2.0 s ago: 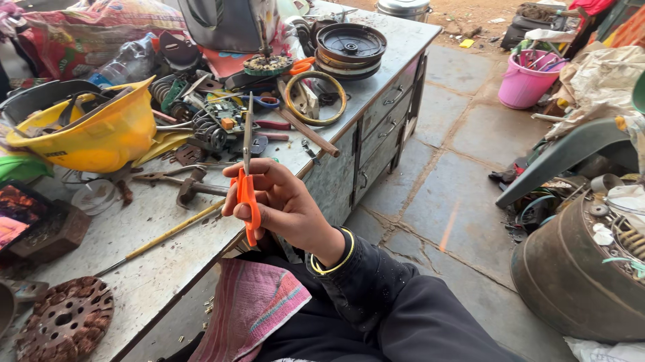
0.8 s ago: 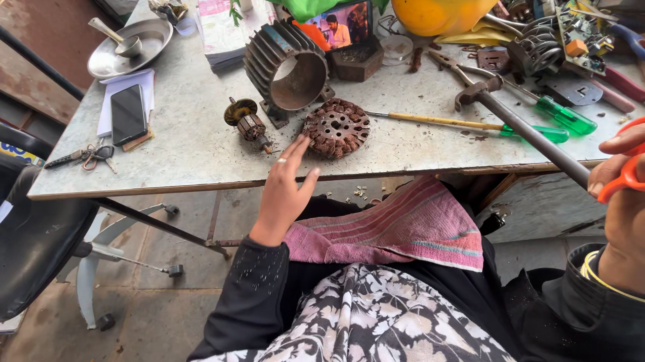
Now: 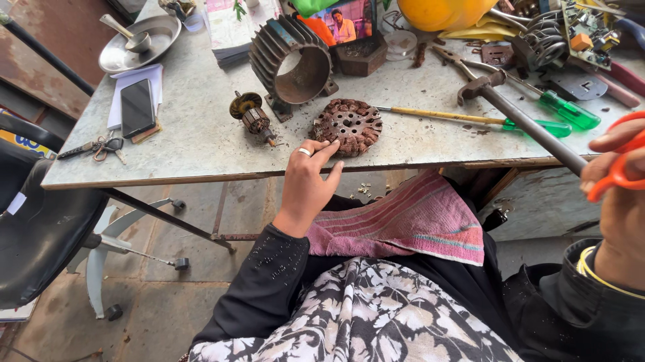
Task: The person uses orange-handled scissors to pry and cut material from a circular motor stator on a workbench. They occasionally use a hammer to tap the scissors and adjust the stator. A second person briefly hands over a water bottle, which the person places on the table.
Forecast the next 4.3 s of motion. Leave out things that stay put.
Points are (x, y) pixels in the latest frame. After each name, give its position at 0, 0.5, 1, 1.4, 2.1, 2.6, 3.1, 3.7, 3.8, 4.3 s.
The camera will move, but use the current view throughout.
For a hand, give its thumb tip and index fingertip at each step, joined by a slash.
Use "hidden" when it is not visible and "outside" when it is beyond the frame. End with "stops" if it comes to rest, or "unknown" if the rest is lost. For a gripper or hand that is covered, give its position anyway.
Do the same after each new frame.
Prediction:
orange-handled scissors: (625, 161) (624, 149) (581, 146) (421, 171) (390, 161) (395, 163) (401, 169) (393, 185) (389, 186) (397, 187)
round copper-wound motor stator: (348, 127) (348, 127) (363, 121) (362, 121) (343, 118) (345, 119) (344, 121) (344, 121) (346, 124) (350, 124)
left hand: (339, 164)/(337, 144) (345, 156)/(337, 132) (381, 138)/(358, 124) (384, 100)/(368, 89) (358, 103)/(356, 91) (354, 102)/(353, 92) (341, 88)/(343, 81) (349, 104)/(349, 94) (350, 107)/(351, 96) (354, 113)/(355, 102)
right hand: (635, 155)/(614, 158) (596, 162)/(607, 130) (549, 167)/(567, 135) (426, 192)/(427, 165) (399, 181)/(394, 153) (395, 179)/(393, 142) (398, 187)/(383, 161) (393, 199)/(375, 169) (389, 200)/(373, 168) (394, 208)/(380, 156)

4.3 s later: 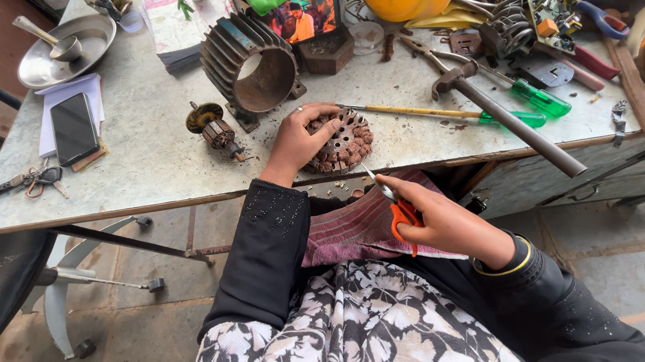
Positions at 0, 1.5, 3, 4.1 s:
orange-handled scissors: (397, 204) (374, 204) (375, 192) (389, 166)
round copper-wound motor stator: (339, 141) (338, 141) (332, 142) (344, 124)
left hand: (338, 124)/(338, 111) (357, 120)/(343, 107) (342, 121)/(333, 119) (364, 94)/(355, 94)
right hand: (396, 228)/(375, 172) (377, 222)/(363, 170) (375, 191)/(350, 163) (400, 187)/(388, 163)

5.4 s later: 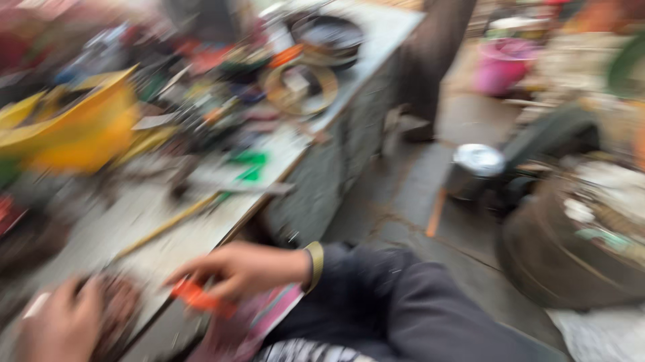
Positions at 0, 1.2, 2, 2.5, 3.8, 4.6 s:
orange-handled scissors: (192, 293) (195, 313) (185, 324) (181, 330) (201, 288) (191, 294)
round copper-wound motor stator: (109, 307) (117, 299) (106, 308) (117, 304) (112, 294) (118, 287)
left hand: (97, 261)/(89, 260) (100, 273)/(84, 273) (91, 287)/(84, 295) (106, 258)/(102, 262) (91, 272)/(67, 274) (97, 267)/(76, 268)
right hand: (199, 302)/(170, 287) (208, 321)/(167, 309) (199, 332)/(178, 320) (193, 343)/(163, 320) (219, 299)/(184, 279) (204, 307)/(179, 283)

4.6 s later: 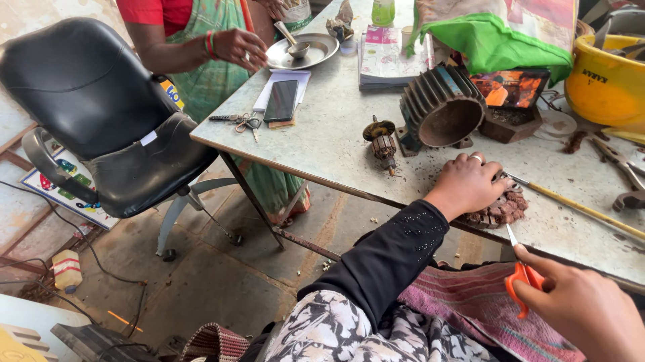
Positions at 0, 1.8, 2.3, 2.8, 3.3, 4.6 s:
orange-handled scissors: (520, 267) (488, 279) (483, 267) (504, 276) (543, 266) (514, 278)
round copper-wound motor stator: (494, 201) (481, 207) stops
left hand: (513, 181)/(497, 165) (491, 214)/(484, 214) unknown
right hand: (516, 286)/(523, 250) (480, 294)/(489, 273) (477, 283)/(483, 250) (500, 288)/(496, 255) (560, 264)/(524, 243) (510, 299)/(527, 276)

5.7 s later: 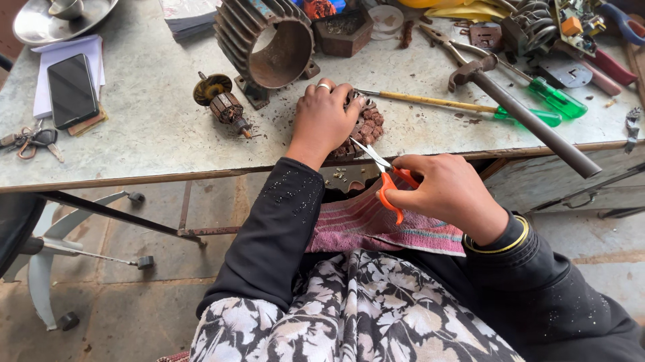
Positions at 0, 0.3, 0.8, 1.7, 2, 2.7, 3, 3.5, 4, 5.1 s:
orange-handled scissors: (387, 174) (380, 171) (382, 179) (368, 174) (368, 176) (351, 186) (367, 181) (375, 181) (368, 191) (381, 163)
round copper-wound motor stator: (351, 128) (350, 127) (348, 124) (344, 122) (344, 122) (350, 133) (345, 133) (347, 133) (352, 130) (335, 133)
left hand: (361, 100)/(347, 91) (356, 98)/(344, 89) (353, 93)/(346, 88) (352, 94)/(348, 87) (353, 95)/(348, 88) (354, 106)/(347, 92) (343, 102)/(344, 93) (340, 104)/(339, 94) (346, 111)/(342, 100) (362, 225)/(349, 183)
right hand: (387, 190)/(396, 172) (382, 190)/(388, 165) (383, 193)/(373, 178) (369, 181)/(359, 178) (366, 186)/(356, 182) (349, 200)/(346, 201) (370, 203)/(373, 189) (375, 200)/(378, 196) (366, 193)/(353, 195) (387, 160)/(370, 169)

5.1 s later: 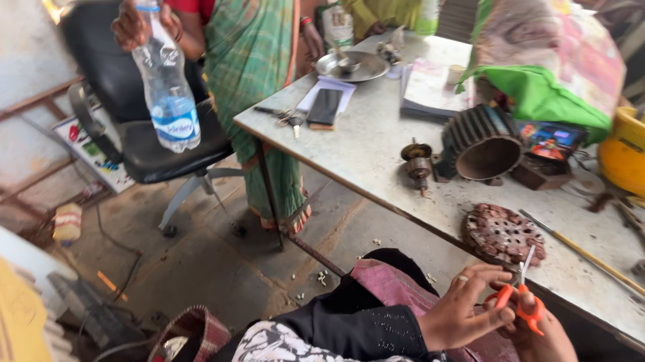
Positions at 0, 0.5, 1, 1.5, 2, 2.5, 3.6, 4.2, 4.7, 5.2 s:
orange-handled scissors: (520, 292) (526, 296) (515, 300) (511, 307) (503, 294) (460, 259) (456, 257) (460, 255) (457, 252) (456, 251)
metal claw hammer: (639, 268) (639, 268) (639, 268) (639, 268) (639, 268) outside outside (564, 272) (558, 267) (548, 267)
right hand: (530, 293)/(503, 291) (533, 294)/(511, 303) (522, 301)/(495, 306) (521, 304)/(502, 303) (520, 315)/(500, 301) outside outside (558, 315)/(561, 280) (548, 308)/(557, 272) (546, 325)/(547, 286)

